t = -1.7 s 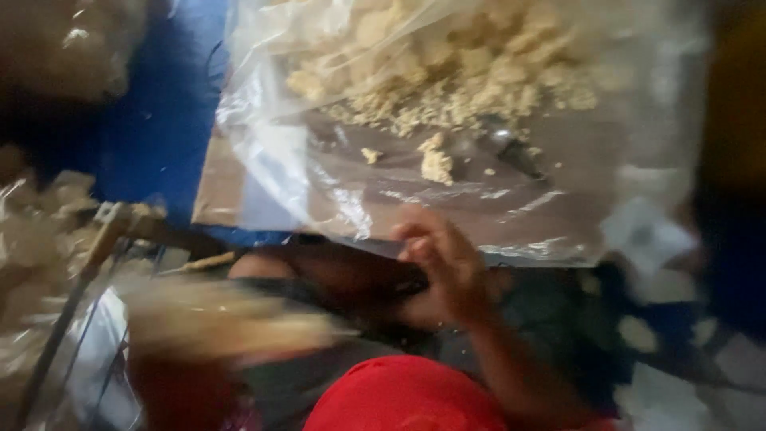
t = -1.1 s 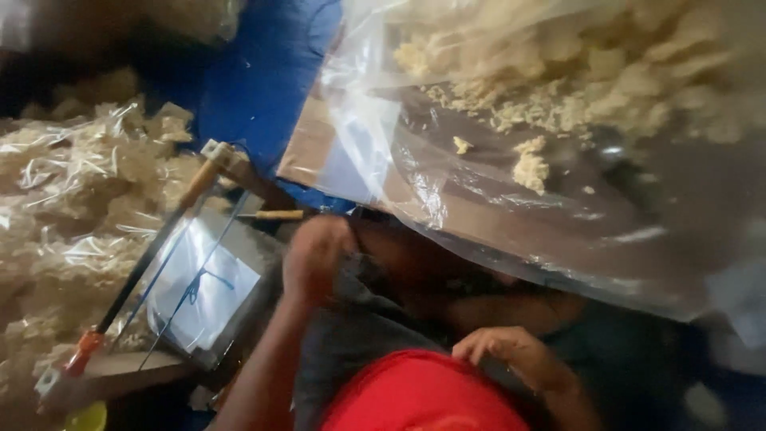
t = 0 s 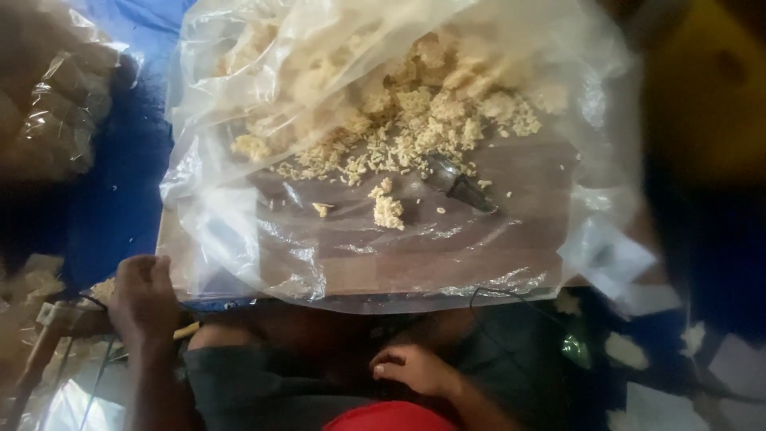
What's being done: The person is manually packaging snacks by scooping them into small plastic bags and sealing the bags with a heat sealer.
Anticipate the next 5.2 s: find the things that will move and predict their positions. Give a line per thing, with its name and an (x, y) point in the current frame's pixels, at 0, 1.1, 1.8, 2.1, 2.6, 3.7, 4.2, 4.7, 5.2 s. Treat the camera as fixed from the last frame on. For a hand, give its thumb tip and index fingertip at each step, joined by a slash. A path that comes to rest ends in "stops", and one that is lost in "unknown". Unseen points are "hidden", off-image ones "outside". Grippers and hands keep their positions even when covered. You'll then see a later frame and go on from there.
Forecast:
metal tongs with black grip and red tips: (457, 183) (457, 183) (480, 205) (503, 138) (420, 112) (493, 186) (513, 196) (492, 202) (469, 208)
small clear plastic snack bag: hidden (361, 372) (323, 364) (322, 362) (308, 356) (332, 294) (359, 235) (390, 221) (397, 230)
left hand: (161, 265)/(157, 265) (343, 389)/(348, 350) (306, 343)/(313, 344) (305, 347)/(311, 346) (286, 348)/(300, 348) (323, 257)/(330, 261) (360, 224)/(357, 232) (389, 215)/(382, 210) (403, 230)/(394, 210)
right hand: (380, 368)/(374, 367) (351, 356)/(357, 351) (483, 218)/(490, 186) (505, 154)/(519, 130) (438, 122)/(428, 97) (495, 198)/(506, 173) (527, 203)/(534, 185) (528, 211)/(519, 194) (507, 212)/(498, 204)

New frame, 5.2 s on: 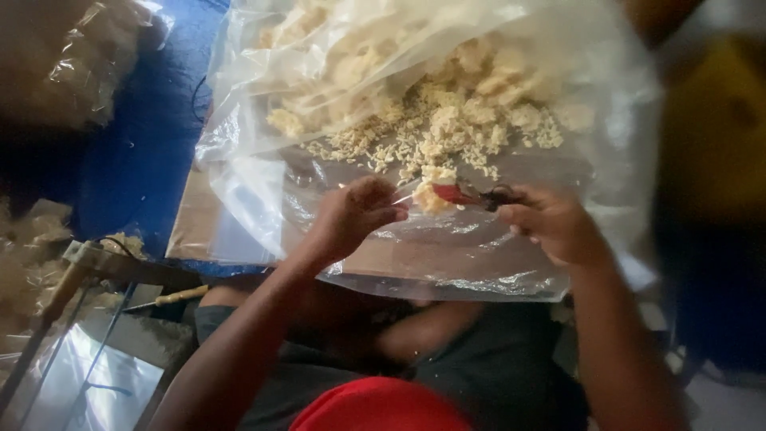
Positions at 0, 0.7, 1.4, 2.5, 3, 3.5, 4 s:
metal tongs with black grip and red tips: (481, 198) (457, 248) (471, 143) (489, 219) (450, 264) (545, 152) (539, 139)
small clear plastic snack bag: (401, 218) (390, 255) (323, 364) (392, 232) (412, 267) (344, 337) (356, 257)
left hand: (408, 218)/(401, 200) (394, 252)/(395, 221) (312, 383)/(323, 317) (391, 255)/(389, 188) (401, 287)/(411, 224) (348, 355)/(357, 324) (365, 282)/(360, 245)
right hand: (504, 212)/(495, 205) (468, 275)/(463, 243) (476, 156)/(492, 143) (513, 255)/(505, 202) (477, 279)/(459, 246) (542, 169)/(556, 142) (532, 144)/(541, 130)

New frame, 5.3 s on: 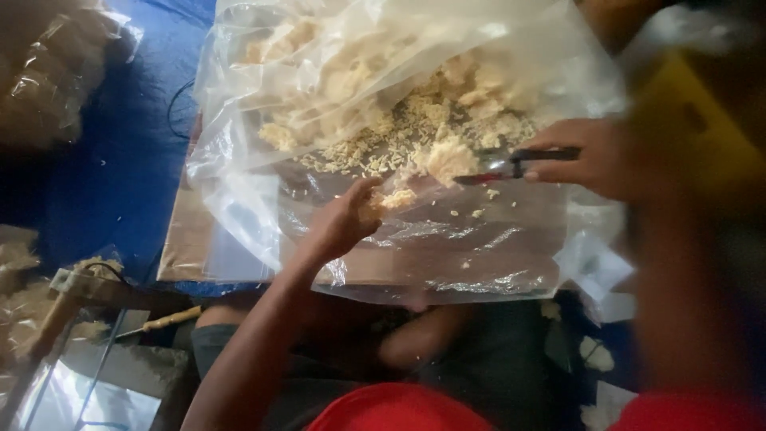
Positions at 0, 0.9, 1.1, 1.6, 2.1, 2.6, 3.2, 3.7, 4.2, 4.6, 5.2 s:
metal tongs with black grip and red tips: (512, 164) (495, 175) (493, 174) (493, 177) (482, 186) (465, 215) (467, 206) (470, 234) stops
small clear plastic snack bag: (397, 204) (410, 207) (414, 207) (417, 209) (410, 222) (398, 240) (382, 259) (320, 277) (144, 399) outside outside
left hand: (377, 223)/(379, 181) (394, 236)/(394, 189) (399, 231)/(402, 194) (393, 230)/(397, 195) (395, 244)/(396, 225) (402, 234)/(412, 214) (366, 225)/(372, 215) (296, 244)/(296, 239) (72, 417)/(74, 420) outside outside
right hand: (533, 176)/(524, 157) (520, 185)/(507, 164) (510, 183)/(518, 173) (515, 187)/(507, 168) (508, 193)/(489, 173) (490, 218)/(479, 200) (454, 237)/(463, 207) (335, 232)/(334, 215) (147, 353)/(162, 350) outside outside/(35, 403)

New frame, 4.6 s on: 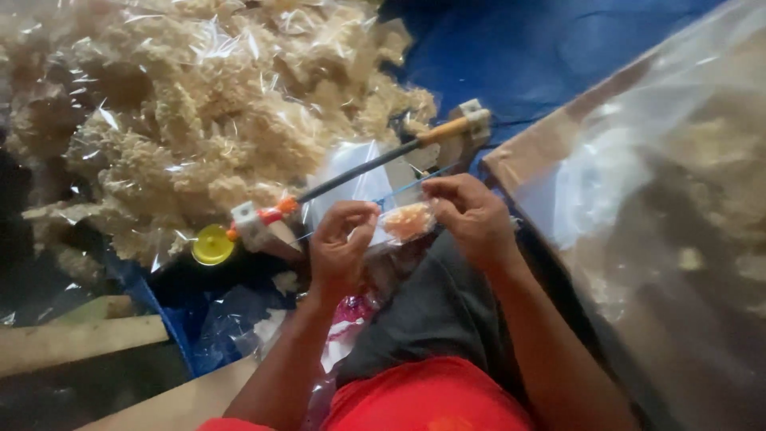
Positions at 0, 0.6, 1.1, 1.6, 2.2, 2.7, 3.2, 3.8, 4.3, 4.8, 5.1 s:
small clear plastic snack bag: (407, 221) (393, 219) (392, 220) (392, 222) (441, 242) (564, 359) hidden hidden hidden hidden hidden
left hand: (376, 220)/(372, 208) (353, 208)/(339, 204) (342, 195)/(325, 202) (341, 193)/(324, 203) (401, 229)/(389, 198) (543, 321)/(550, 306) (458, 132)/(454, 116) (550, 201)/(551, 189) (528, 192)/(529, 183) (533, 198)/(525, 177) (530, 174)/(516, 172)
right hand: (433, 204)/(429, 190) (403, 176)/(416, 162) (401, 160)/(421, 158) (399, 162)/(422, 160) (460, 191)/(480, 189) (602, 332)/(596, 331) outside/(717, 390) outside (550, 280)/(539, 264) (551, 331)/(527, 333) (559, 366)/(563, 350)

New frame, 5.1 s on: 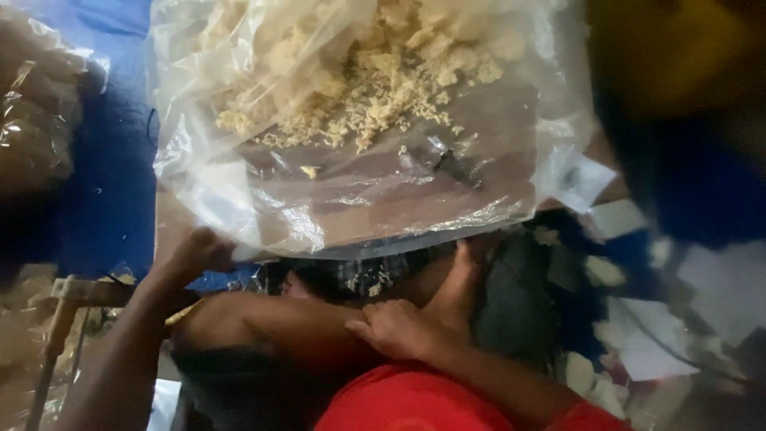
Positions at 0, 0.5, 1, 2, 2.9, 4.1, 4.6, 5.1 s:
metal tongs with black grip and red tips: (445, 162) (445, 162) (445, 162) (445, 162) (500, 124) (491, 134) (467, 180) (446, 207)
small clear plastic snack bag: hidden hidden hidden (389, 331) (341, 305) (355, 205) (366, 219) (382, 238)
left hand: (230, 250)/(222, 260) (178, 274)/(180, 254) unknown
right hand: (361, 339)/(357, 322) (427, 343)/(423, 329) (340, 302)/(326, 277) (411, 311)/(400, 241) (494, 145)/(514, 111) (523, 139)/(516, 139) (504, 183)/(496, 172) (473, 216)/(457, 195)

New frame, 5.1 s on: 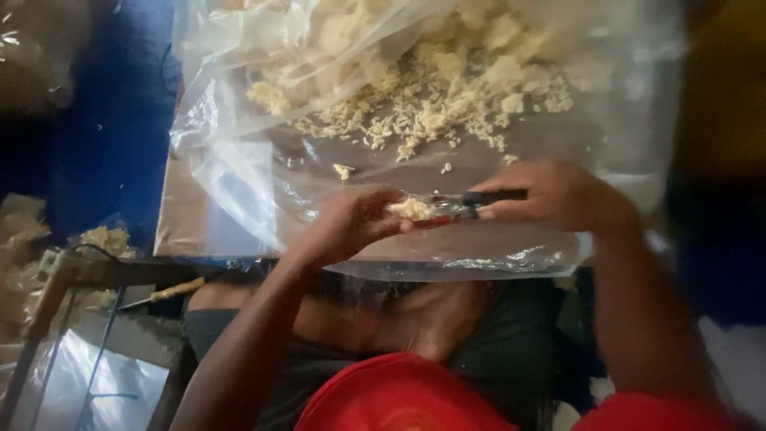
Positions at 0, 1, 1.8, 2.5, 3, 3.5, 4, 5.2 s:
metal tongs with black grip and red tips: (469, 205) (476, 198) (476, 198) (476, 198) (475, 187) (570, 126) (537, 93) (486, 143)
small clear plastic snack bag: (401, 221) (281, 274) (315, 269) (365, 297) (338, 278) (329, 260) (319, 258) (395, 165)
left hand: (403, 229)/(400, 197) (261, 266)/(269, 243) (300, 267)/(301, 246) (351, 304)/(359, 265) (292, 254)/(336, 256) (326, 275)/(325, 244) (318, 275)/(310, 236) (376, 187)/(381, 144)
right hand: (495, 217)/(480, 195) (380, 304)/(373, 299) (417, 245)/(437, 201) (378, 277)/(378, 246) (474, 206)/(484, 169) (562, 142)/(583, 113) (545, 108)/(548, 97) (511, 150)/(497, 133)

